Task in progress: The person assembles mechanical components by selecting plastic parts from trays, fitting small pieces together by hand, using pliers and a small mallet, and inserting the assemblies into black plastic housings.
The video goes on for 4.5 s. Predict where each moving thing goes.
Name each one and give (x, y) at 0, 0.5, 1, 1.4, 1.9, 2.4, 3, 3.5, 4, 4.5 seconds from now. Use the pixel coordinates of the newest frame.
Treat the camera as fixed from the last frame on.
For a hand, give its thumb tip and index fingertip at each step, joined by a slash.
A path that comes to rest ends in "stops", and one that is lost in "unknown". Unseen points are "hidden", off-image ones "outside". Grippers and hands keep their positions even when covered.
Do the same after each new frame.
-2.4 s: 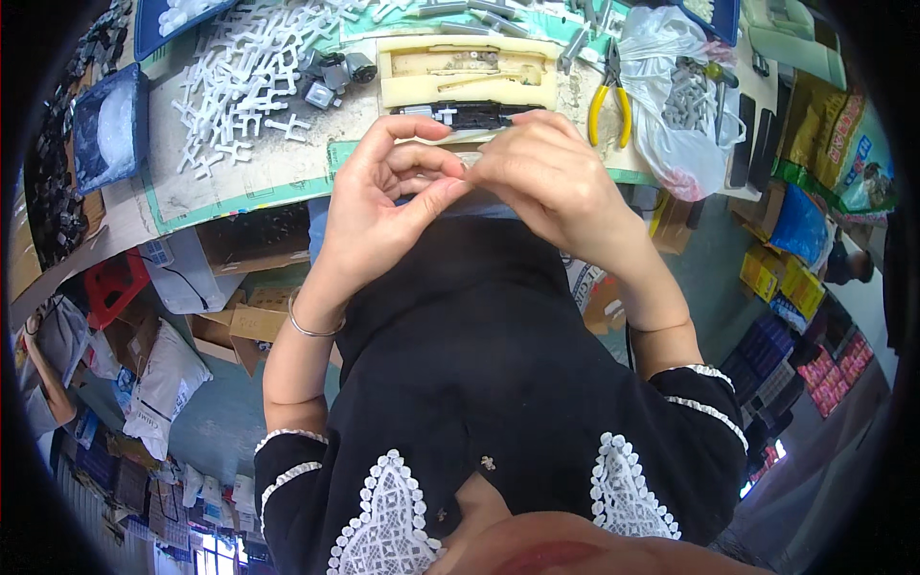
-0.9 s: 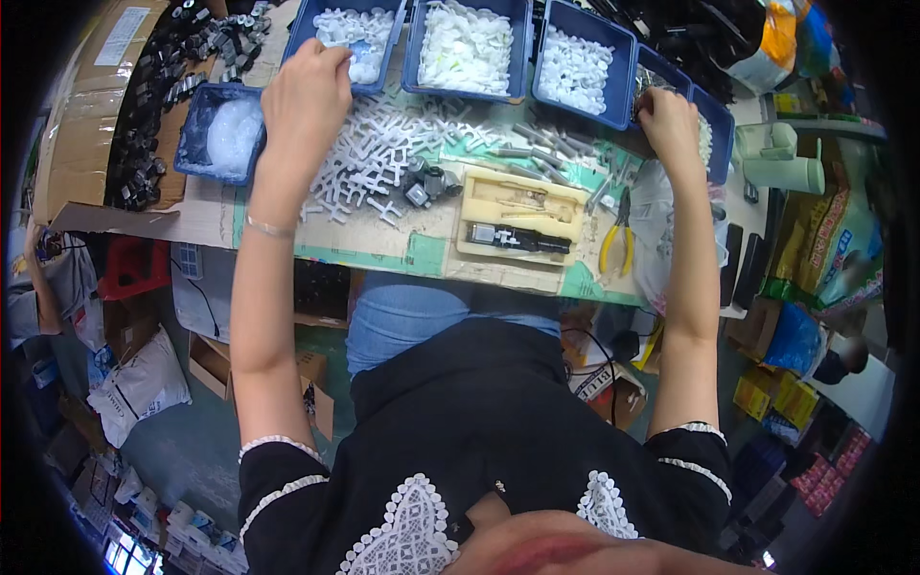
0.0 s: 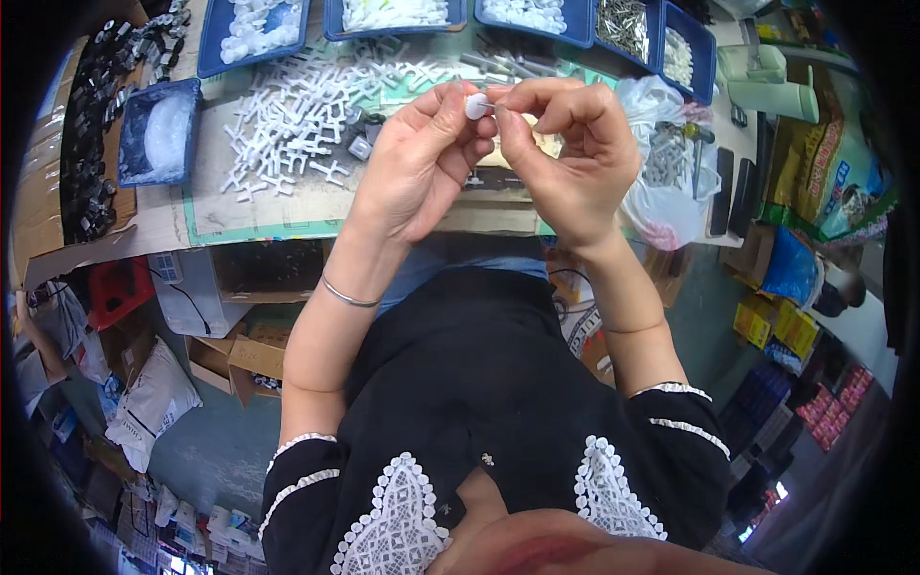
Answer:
small white plastic gear: (476, 105) (482, 149) (482, 188) (484, 178) stops
thin metal pin: (492, 105) (492, 148) (489, 189) hidden hidden hidden hidden hidden hidden hidden
grey plastic tube: hidden hidden hidden hidden hidden hidden (569, 94) (530, 79) hidden hidden
left hand: (455, 96)/(484, 96) (458, 144)/(475, 130) (475, 196)/(468, 133) (463, 209)/(469, 185) (477, 224)/(487, 194) (388, 200)/(393, 165) (346, 184)/(345, 173) (275, 171)/(274, 148) (151, 183)/(145, 172) (161, 173)/(159, 159)
right hand: (504, 116)/(532, 117) (499, 168)/(516, 163) (504, 196)/(502, 180) (501, 185)/(510, 179) (508, 186)/(504, 176) (572, 143)/(568, 127) (572, 100)/(568, 87) (523, 90)/(528, 80) (630, 122)/(635, 114) (669, 141)/(677, 132)

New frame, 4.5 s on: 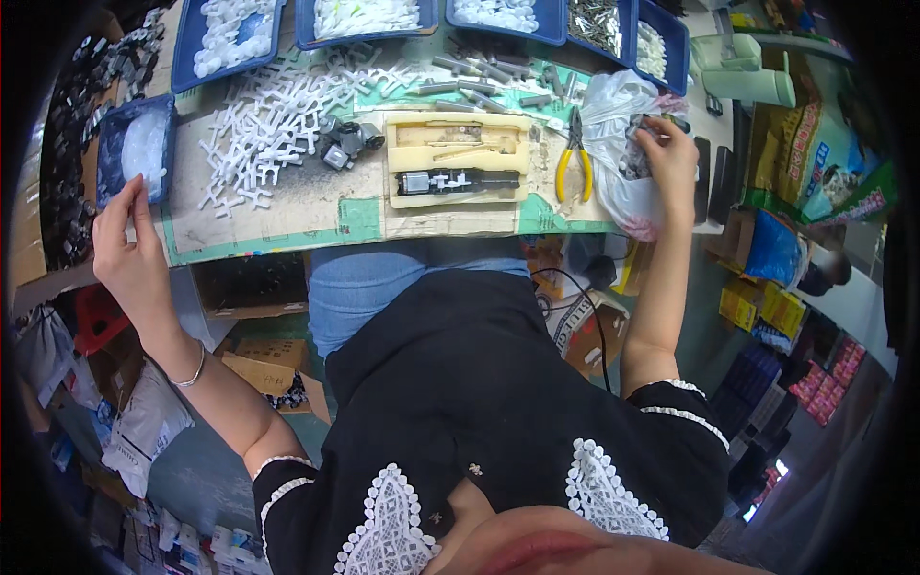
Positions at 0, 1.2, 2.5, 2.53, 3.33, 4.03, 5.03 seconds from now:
white plastic cross piece: hidden (144, 171) (412, 180) (419, 183) (457, 181) stops
grey plastic tube: hidden (468, 99) (458, 188) (458, 191) (489, 183) (497, 183) (497, 183)
small grey plastic fitting: (640, 126) hidden (480, 188) (478, 192) hidden hidden hidden
left hand: (137, 195)/(134, 181) (132, 185)/(131, 170) (392, 190)/(393, 174) (397, 192)/(399, 177) (442, 209)/(450, 185) outside (153, 14)/outside
right hand: (644, 131)/(651, 121) (483, 118)/(492, 75) (475, 209)/(475, 165) (477, 211)/(475, 167) (499, 206)/(500, 183) (561, 167)/(568, 147) (464, 57)/(463, 25)

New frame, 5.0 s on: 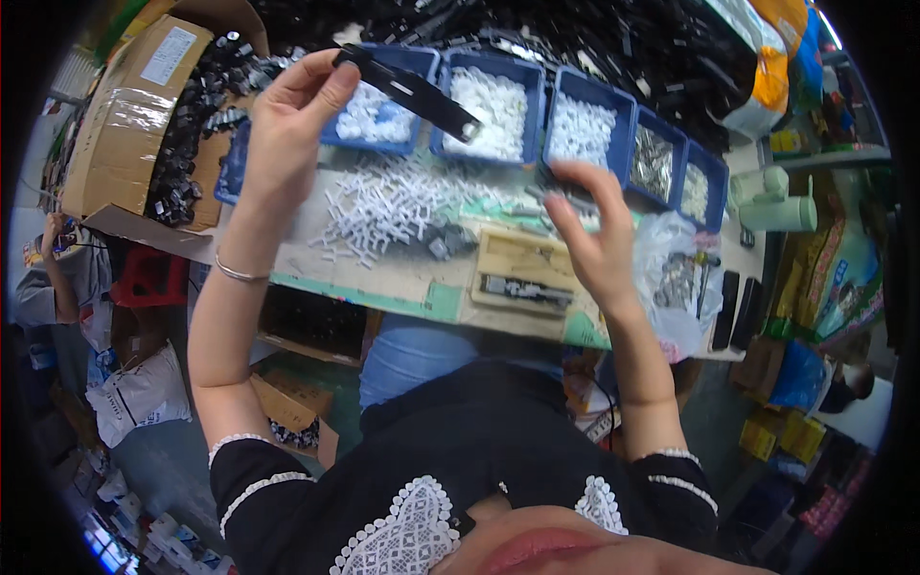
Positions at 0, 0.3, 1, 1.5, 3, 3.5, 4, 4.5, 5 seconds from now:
small yellow-tipped mallet: (704, 273) (704, 273) (704, 273) (721, 267) (600, 298) (547, 289) (494, 266) (718, 257) (699, 264)
black plastic housing base: (526, 290) (526, 290) (526, 290) (526, 290) (526, 290) (526, 290) (526, 290) (526, 290) (539, 255)
black plastic housing cover: (410, 92) (481, 187) (508, 268) (539, 288) (536, 286) (514, 277) (501, 274) (536, 288) (532, 249)
left hand: (347, 76)/(354, 58) (426, 171)/(432, 152) (509, 284)/(509, 236) (526, 304)/(537, 284) (517, 315)/(531, 297) (510, 341)/(509, 336) (512, 342)/(514, 336) (518, 319)/(532, 301) (538, 277)/(536, 233)
right hand: (554, 198)/(558, 173) (527, 236)/(530, 217) (697, 275)/(710, 267) (713, 264)/(726, 269) (596, 306)/(596, 304) (553, 299)/(551, 273) (495, 284)/(493, 261) (719, 260)/(725, 267) (621, 292)/(628, 287)

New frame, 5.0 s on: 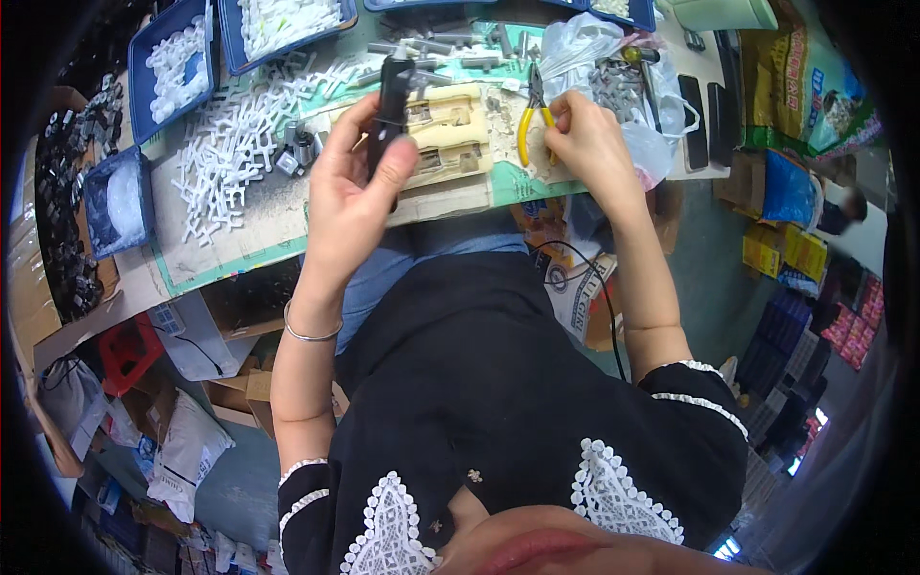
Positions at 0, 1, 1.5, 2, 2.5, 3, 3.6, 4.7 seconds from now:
yellow-handled pliers: (536, 112) (439, 181) (560, 108) (545, 114) (531, 120) stops
black plastic housing base: (398, 118) (390, 167) (311, 303) hidden hidden hidden hidden hidden
black plastic housing cover: (388, 115) (389, 162) (311, 300) hidden hidden hidden hidden hidden
black plastic housing base: hidden hidden hidden hidden hidden outside outside (411, 161)
left hand: (408, 145)/(389, 94) (392, 166)/(380, 136) (330, 315)/(339, 301) (277, 290)/(268, 272) (320, 161)/(330, 120) (307, 139)/(302, 115) (293, 133)/(276, 114) (375, 185)/(376, 171)
right hand: (551, 125)/(560, 117) (453, 231)/(479, 225) (534, 142)/(554, 145) (499, 112)/(496, 106) (484, 52)/(482, 40) outside outside (435, 171)/(449, 165)

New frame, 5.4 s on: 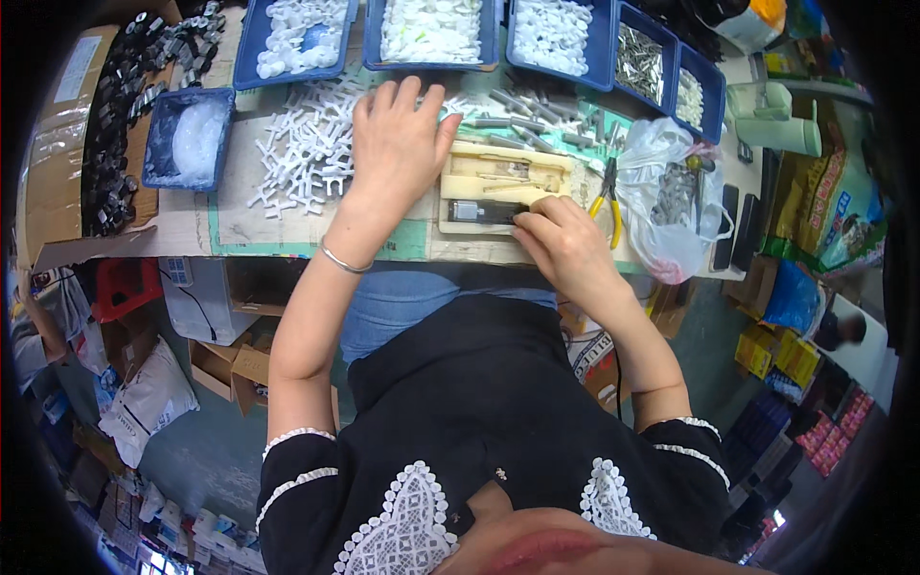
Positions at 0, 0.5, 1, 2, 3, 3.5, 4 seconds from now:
small white plastic gear: hidden hidden hidden (574, 127) (518, 191) (487, 214) (484, 208)
thin metal pin: hidden hidden hidden (597, 128) (523, 188) hidden hidden
left hand: (456, 122)/(437, 92) (420, 97)/(375, 85) (441, 87)/(445, 69) (547, 123)/(564, 109) (506, 197)/(489, 173) (472, 240)/(472, 224) (489, 230)/(481, 223)
right hand: (520, 237)/(526, 225) (655, 64)/(659, 57) (640, 50)/(642, 50) (607, 134)/(633, 144) (536, 191)/(539, 181) (501, 219)/(501, 206) (589, 112)/(594, 98)

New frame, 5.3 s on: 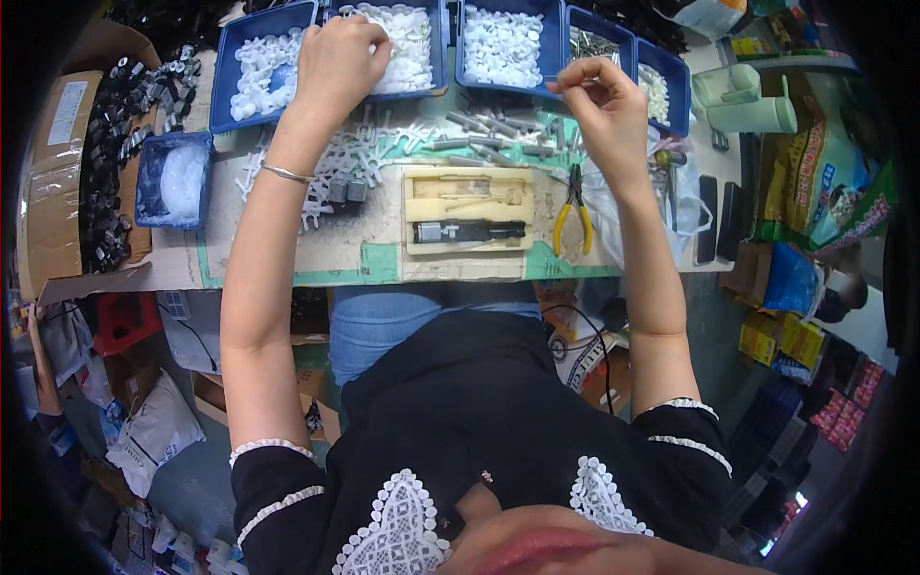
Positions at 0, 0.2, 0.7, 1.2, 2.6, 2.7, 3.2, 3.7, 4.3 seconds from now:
small white plastic gear: hidden hidden (461, 144) (457, 180) (468, 234) stops
thin metal pin: (552, 85) (513, 85) (469, 164) (467, 199) hidden hidden hidden hidden hidden
left hand: (385, 49)/(377, 50) (406, 47)/(402, 53) (446, 155)/(454, 151) (441, 190)/(449, 188) (465, 277)/(467, 250) (468, 278)/(469, 246) (452, 245)/(446, 231) (254, 75)/(254, 74) (274, 62)/(269, 61)
right hand: (567, 87)/(561, 82) (530, 92)/(529, 86) (483, 185)/(497, 184) (480, 221)/(495, 218) (480, 248)/(478, 235) (482, 248)/(477, 236) (597, 66)/(599, 53) (589, 68)/(594, 68) (595, 63)/(590, 58)

